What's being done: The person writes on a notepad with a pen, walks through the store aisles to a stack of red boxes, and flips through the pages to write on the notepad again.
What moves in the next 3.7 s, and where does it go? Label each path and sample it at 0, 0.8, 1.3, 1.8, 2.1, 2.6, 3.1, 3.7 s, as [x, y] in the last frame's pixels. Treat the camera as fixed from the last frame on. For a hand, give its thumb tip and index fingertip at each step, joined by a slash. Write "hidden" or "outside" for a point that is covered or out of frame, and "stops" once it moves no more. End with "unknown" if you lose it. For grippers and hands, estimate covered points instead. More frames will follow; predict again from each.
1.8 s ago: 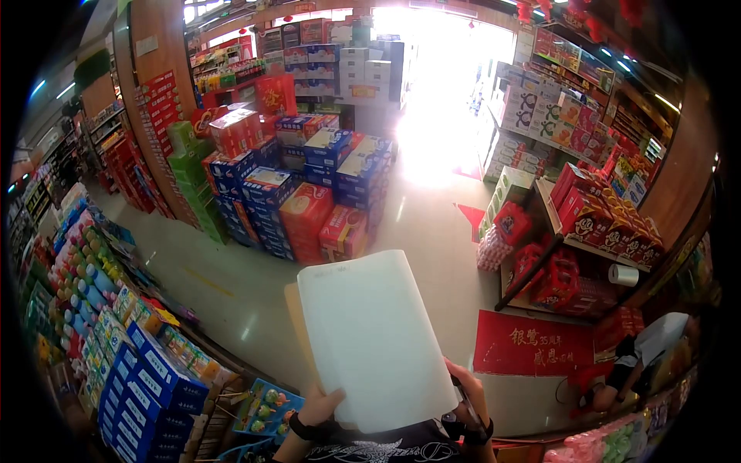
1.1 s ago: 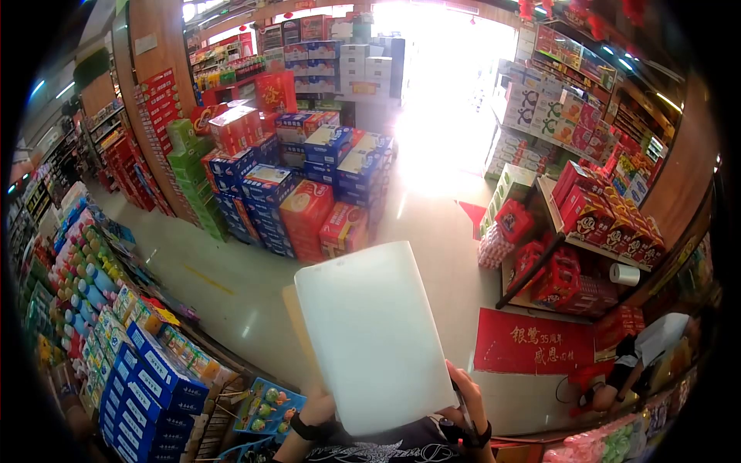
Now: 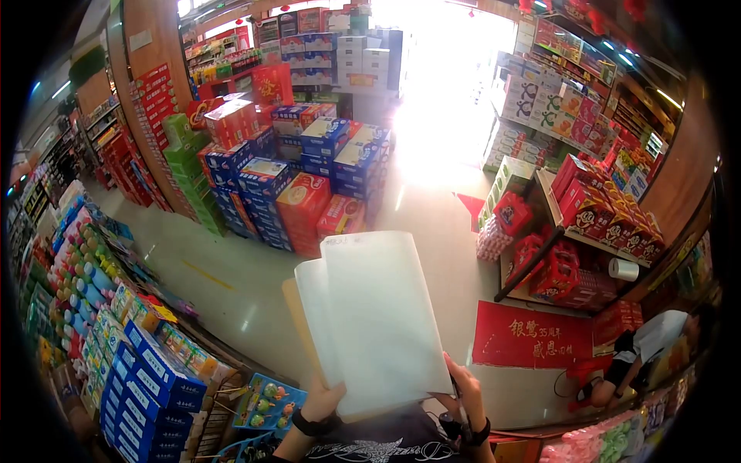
white notepad with brown cover: [370, 324] [367, 329] [402, 323] [534, 296] [569, 296] [592, 259] [594, 234] [593, 232]
black and clear pen: [461, 406] [462, 405] [480, 393] [582, 365] [601, 363] [606, 320] [608, 281] [608, 277]
left hand: [347, 380]/[348, 367] [343, 379]/[344, 366] [376, 373]/[375, 363] [510, 332]/[512, 321] [547, 318]/[549, 313] [574, 265]/[576, 263] [576, 235]/[577, 236] [575, 232]/[576, 234]
right hand: [429, 392]/[445, 355] [429, 400]/[447, 356] [456, 382]/[472, 349] [563, 349]/[560, 340] [586, 345]/[579, 341] [597, 299]/[595, 299] [599, 264]/[596, 266] [599, 260]/[597, 263]

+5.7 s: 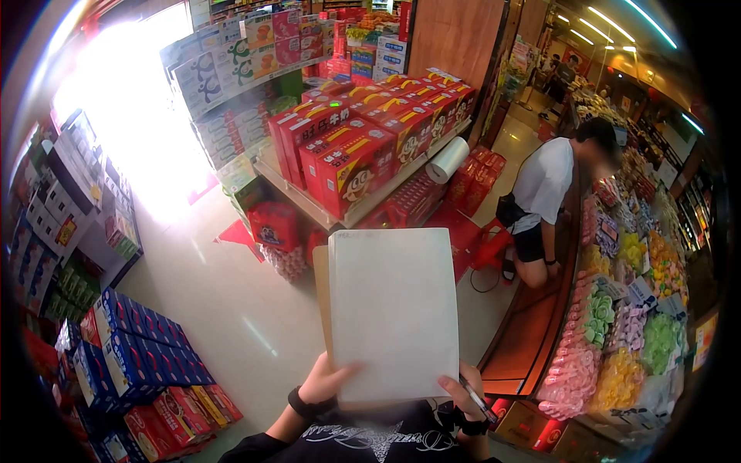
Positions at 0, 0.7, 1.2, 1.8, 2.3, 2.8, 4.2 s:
white notepad with brown cover: [391, 315] [394, 315] [396, 314] [399, 316] [402, 320] stops

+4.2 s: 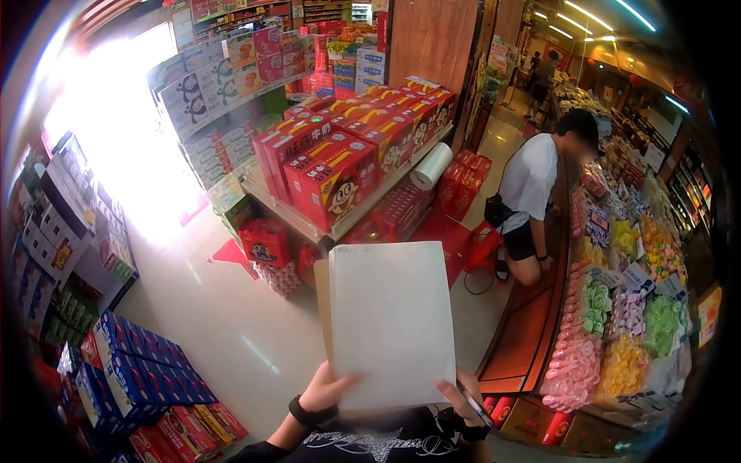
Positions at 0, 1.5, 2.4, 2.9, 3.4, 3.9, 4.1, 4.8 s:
black and clear pen: [475, 403] [473, 400] [472, 402] [472, 403] [456, 389] [484, 393] [484, 392] [453, 392]
right hand: [439, 383]/[434, 370] [438, 379]/[434, 367] [436, 382]/[433, 370] [433, 384]/[433, 370] [425, 388]/[440, 355] [454, 367]/[449, 363] [452, 376]/[450, 361] [439, 385]/[450, 350]

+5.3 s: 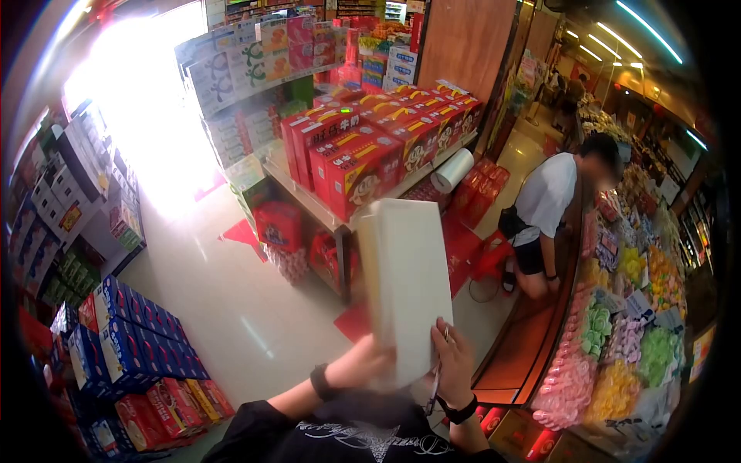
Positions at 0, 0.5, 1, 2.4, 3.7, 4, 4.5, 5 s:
white notepad with brown cover: [405, 292] [442, 277] [419, 290] [401, 342] [401, 350] stops
black and clear pen: [435, 385] [492, 370] [507, 365] [452, 335] [435, 360] [432, 363] [440, 363] [443, 364]
left hand: [395, 357]/[407, 336] [393, 314]/[402, 303] [382, 309]/[391, 296] [367, 354]/[383, 343] [369, 361]/[385, 347] stops
right hand: [422, 362]/[435, 329] [461, 344]/[465, 328] [484, 350]/[477, 332] [422, 323]/[427, 316] [411, 335]/[417, 331] [407, 337]/[415, 332] [413, 335]/[420, 333] [413, 336]/[420, 336]

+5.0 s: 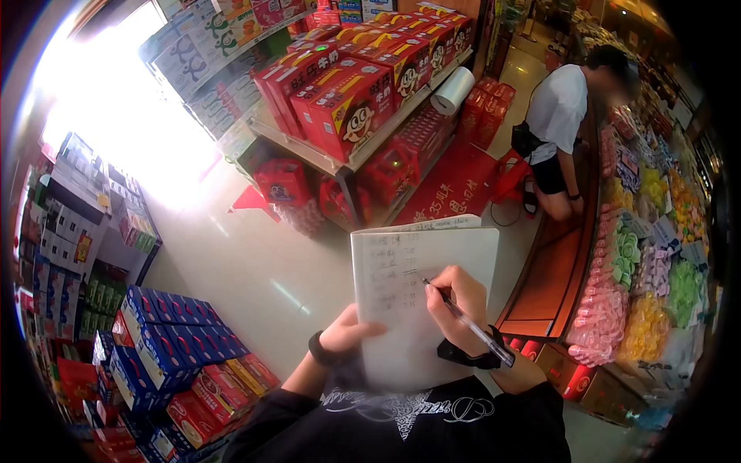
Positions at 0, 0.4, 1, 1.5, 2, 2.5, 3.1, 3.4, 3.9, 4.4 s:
white notepad with brown cover: [419, 307] [421, 308] [421, 310] [421, 307] [421, 307] [422, 306] [423, 310] [423, 311] [390, 269] [392, 262]
black and clear pen: [468, 321] [471, 321] [477, 319] [479, 314] [482, 312] [483, 311] [486, 312] [484, 315] [511, 320] [508, 316]
right hand: [429, 289]/[437, 289] [433, 289]/[439, 291] [439, 291]/[447, 292] [438, 286]/[446, 289] [441, 284]/[449, 289] [444, 282]/[450, 287] [445, 284]/[452, 289] [445, 287]/[452, 292] [486, 284]/[477, 275] [468, 306]/[460, 293]

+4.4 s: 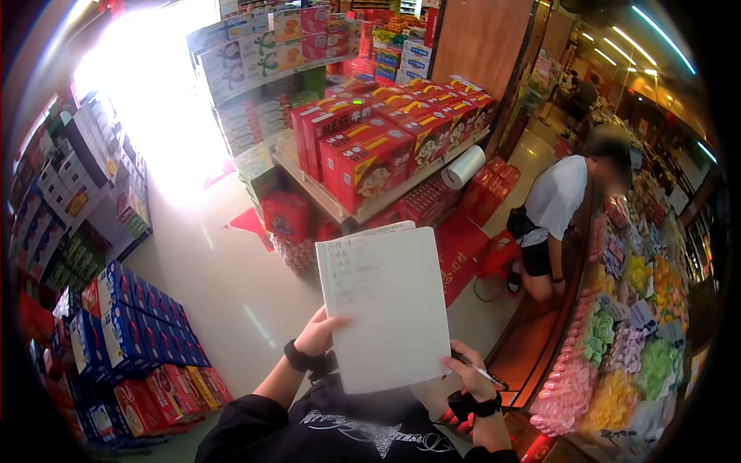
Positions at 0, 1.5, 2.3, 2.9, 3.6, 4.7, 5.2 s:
white notepad with brown cover: [386, 309] [400, 286] [411, 296] [500, 227] [499, 178] [448, 114] [454, 115]
black and clear pen: [478, 370] [482, 357] [478, 368] [559, 287] [544, 226] [490, 123] [494, 123]
left hand: [347, 319]/[356, 300] [379, 337]/[384, 322] [387, 334]/[393, 322] [490, 262]/[487, 251] [492, 196]/[490, 193] [453, 127]/[448, 127] [456, 122]/[440, 119]
right hand: [445, 357]/[439, 346] [446, 339]/[445, 319] [453, 344]/[458, 338] [537, 270]/[534, 260] [526, 213]/[525, 208] [479, 121]/[475, 120] [479, 120]/[476, 123]

